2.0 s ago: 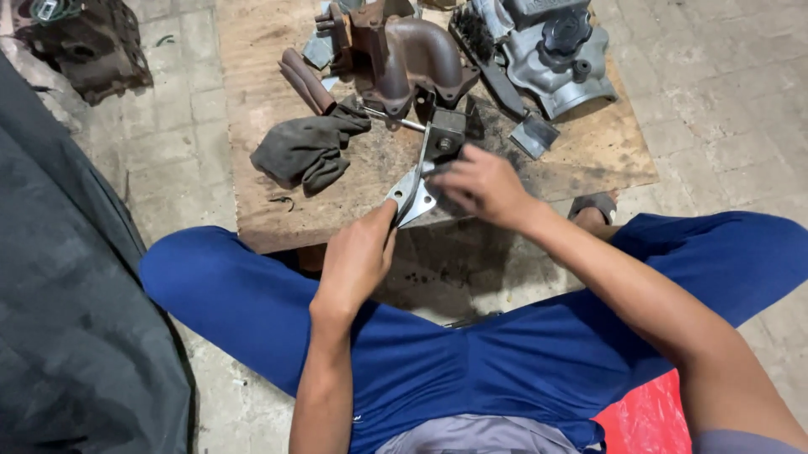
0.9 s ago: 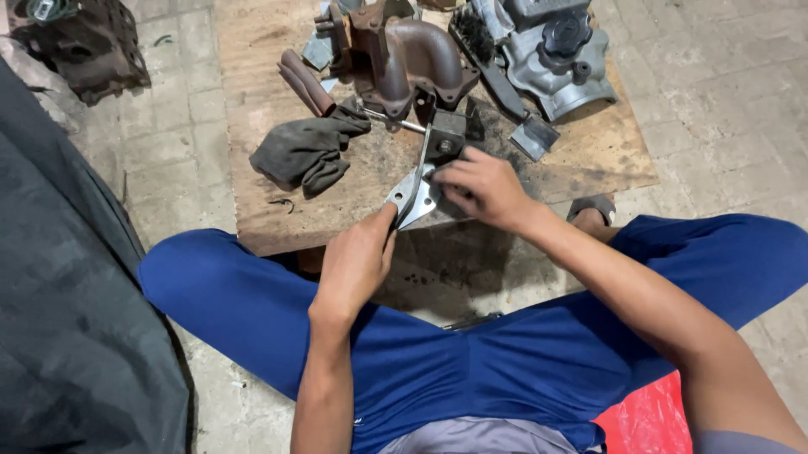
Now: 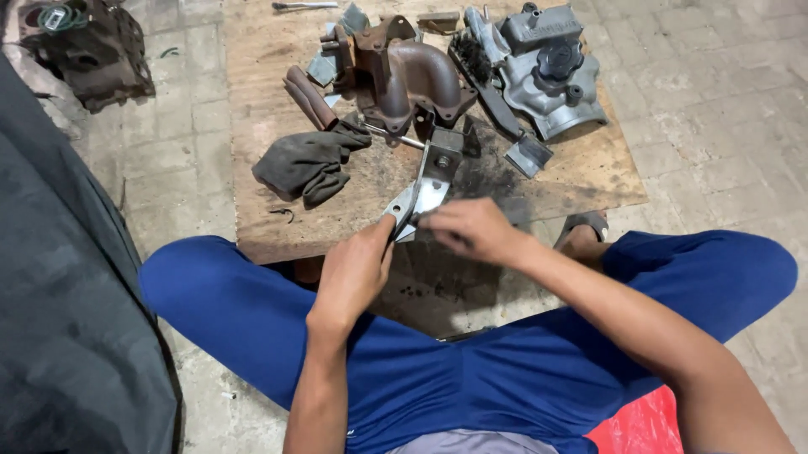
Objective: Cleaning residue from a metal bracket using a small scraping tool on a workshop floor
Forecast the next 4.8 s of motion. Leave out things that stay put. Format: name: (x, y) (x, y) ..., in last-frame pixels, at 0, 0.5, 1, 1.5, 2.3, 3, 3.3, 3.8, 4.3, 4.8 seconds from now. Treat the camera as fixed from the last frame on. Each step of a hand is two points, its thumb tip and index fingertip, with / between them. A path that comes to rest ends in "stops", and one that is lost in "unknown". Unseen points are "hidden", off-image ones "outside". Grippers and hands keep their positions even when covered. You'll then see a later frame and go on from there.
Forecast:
small dark piece of sandpaper: (422, 222) (431, 187) (423, 221) (429, 200) (433, 189) (432, 190) (434, 191) (428, 210) (425, 223) (435, 190)
right hand: (434, 229)/(433, 231) (441, 198)/(436, 198) (436, 230)/(439, 233) (439, 206)/(442, 207) (442, 199)/(443, 198) (441, 200)/(444, 198) (441, 203)/(441, 201) (434, 219)/(441, 222) (436, 231)/(443, 234) (446, 201)/(444, 200)

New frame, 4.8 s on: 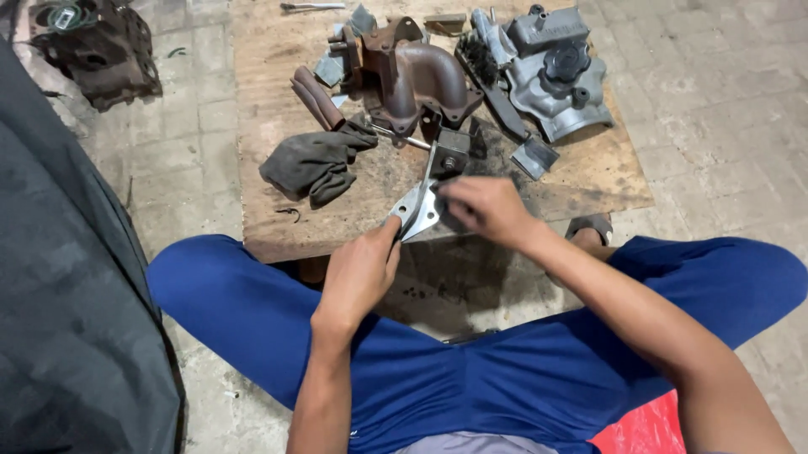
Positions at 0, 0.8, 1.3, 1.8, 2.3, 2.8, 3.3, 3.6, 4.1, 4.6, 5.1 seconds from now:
small dark piece of sandpaper: (438, 189) (429, 220) (421, 231) (438, 188) (422, 235) (430, 223) (440, 194) (439, 189) (428, 214) (419, 233) (437, 189)
right hand: (449, 201)/(447, 199) (437, 228)/(437, 229) (432, 241)/(431, 239) (445, 201)/(445, 197) (433, 244)/(442, 249) (441, 228)/(443, 228) (449, 203)/(447, 203) (446, 201)/(445, 201) (436, 229)/(442, 227) (433, 244)/(431, 239) (447, 202)/(442, 194)

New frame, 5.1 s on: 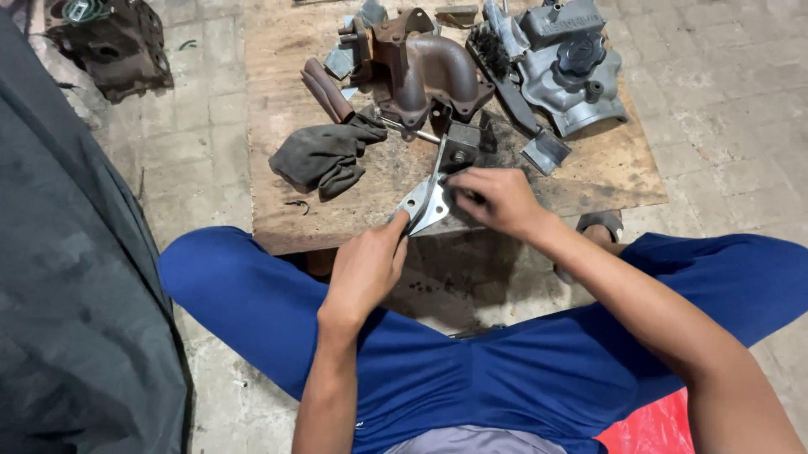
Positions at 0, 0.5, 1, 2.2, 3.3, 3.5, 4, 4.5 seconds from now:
small dark piece of sandpaper: (447, 183) (435, 219) (435, 217) (443, 191) (445, 189) (433, 218) (435, 214) (448, 188)
right hand: (456, 196)/(452, 188) (443, 229)/(452, 232) (448, 228)/(448, 228) (453, 203)/(448, 197) (453, 205)/(453, 198) (445, 234)/(447, 235) (445, 222)/(446, 222) (453, 200)/(451, 196)

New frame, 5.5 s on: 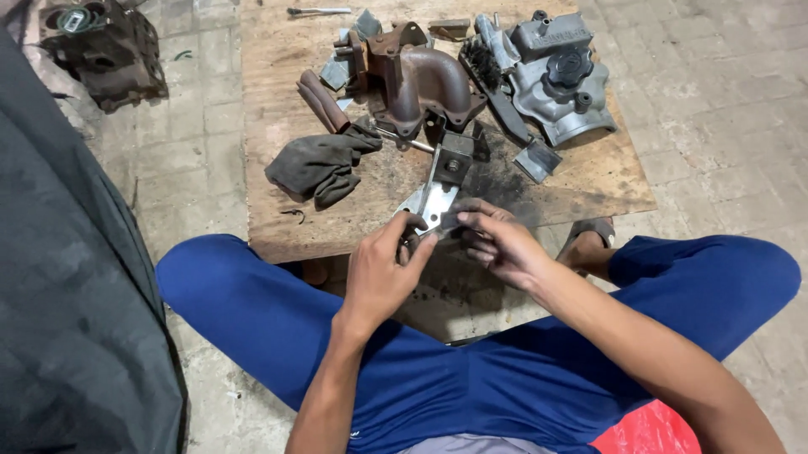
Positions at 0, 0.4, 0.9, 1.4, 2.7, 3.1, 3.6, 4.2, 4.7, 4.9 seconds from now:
small dark piece of sandpaper: (452, 219) (432, 223) (429, 226) (453, 233) (438, 229) (431, 237) (450, 199) (443, 210) (449, 198) (442, 199)
left hand: (437, 241)/(423, 233) (435, 236)/(423, 239) (425, 234)/(429, 245) (456, 252)/(440, 260) (406, 230)/(395, 236) (406, 235)/(394, 239) (410, 243)/(396, 236) stops
right hand: (462, 219)/(458, 209) (445, 223)/(441, 211) (433, 233)/(429, 213) (456, 229)/(456, 215) (461, 237)/(440, 229) (457, 245)/(436, 231) (462, 219)/(448, 205) (459, 227)/(445, 211) (457, 221)/(446, 206) (447, 226)/(438, 211)

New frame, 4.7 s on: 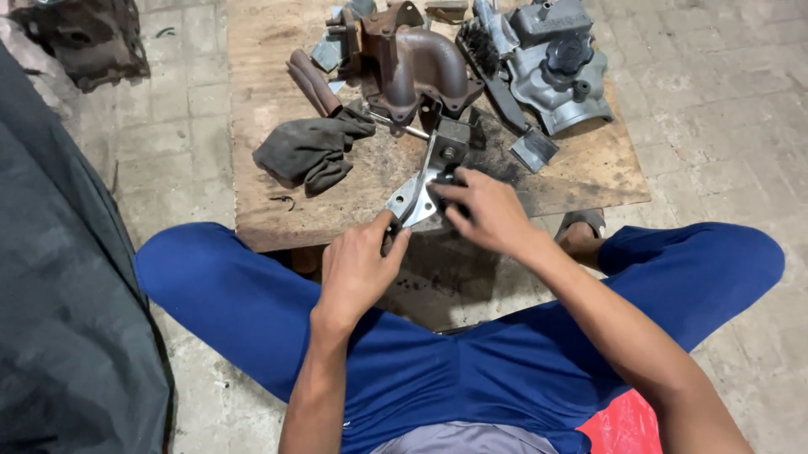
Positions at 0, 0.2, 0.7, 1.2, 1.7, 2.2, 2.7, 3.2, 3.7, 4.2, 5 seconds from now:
silver metal bracket with dark mount block: (425, 178) (424, 176) (425, 178) (425, 176) (425, 178) (428, 177) (424, 180) (425, 180) (423, 183) (426, 183) (438, 189)
small dark piece of sandpaper: (442, 184) (435, 185) (447, 186) (434, 190) (424, 208) (424, 216) (431, 199) (426, 205) (436, 186) (420, 221) (462, 190)
left hand: (403, 233)/(391, 226) (404, 234)/(391, 229) (403, 236)/(391, 226) (404, 236)/(389, 221) (404, 234)/(390, 227) (402, 234)/(390, 226) (400, 227)/(388, 225) (403, 226)/(390, 225) (403, 227)/(394, 225) (403, 228)/(394, 225) (411, 250)/(397, 253)
right hand: (450, 208)/(439, 193) (440, 214)/(431, 198) (452, 215)/(441, 189) (448, 227)/(429, 195) (444, 246)/(419, 216) (445, 244)/(418, 216) (452, 222)/(436, 205) (449, 222)/(435, 210) (447, 214)/(435, 197) (441, 244)/(425, 226) (495, 225)/(470, 206)

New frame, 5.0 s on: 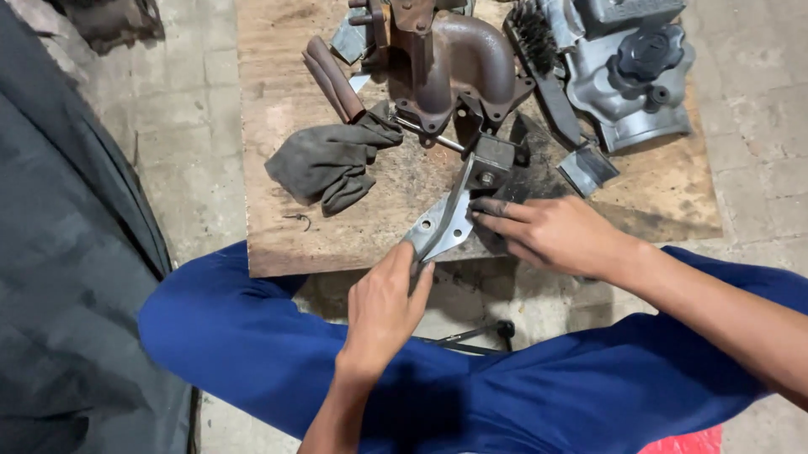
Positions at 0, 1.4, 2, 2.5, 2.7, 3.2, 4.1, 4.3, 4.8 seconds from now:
silver metal bracket with dark mount block: (457, 204) (434, 172) (436, 178) stops
small dark piece of sandpaper: (481, 206) (447, 189) (444, 206) (463, 184) (447, 209) (454, 188) (432, 223) (451, 192) (432, 226)
left hand: (429, 264)/(414, 266) (406, 236)/(393, 225) (407, 230)/(402, 223) (412, 232)/(410, 222) (409, 231)/(408, 223) (409, 234)/(409, 222) stops
right hand: (513, 242)/(488, 221) (482, 219)/(458, 192) (472, 234)/(450, 213) (484, 215)/(463, 191) (475, 232)/(454, 216) (468, 214)/(455, 199) (458, 245)/(444, 232) (464, 221)/(462, 212) (445, 250)/(452, 249)

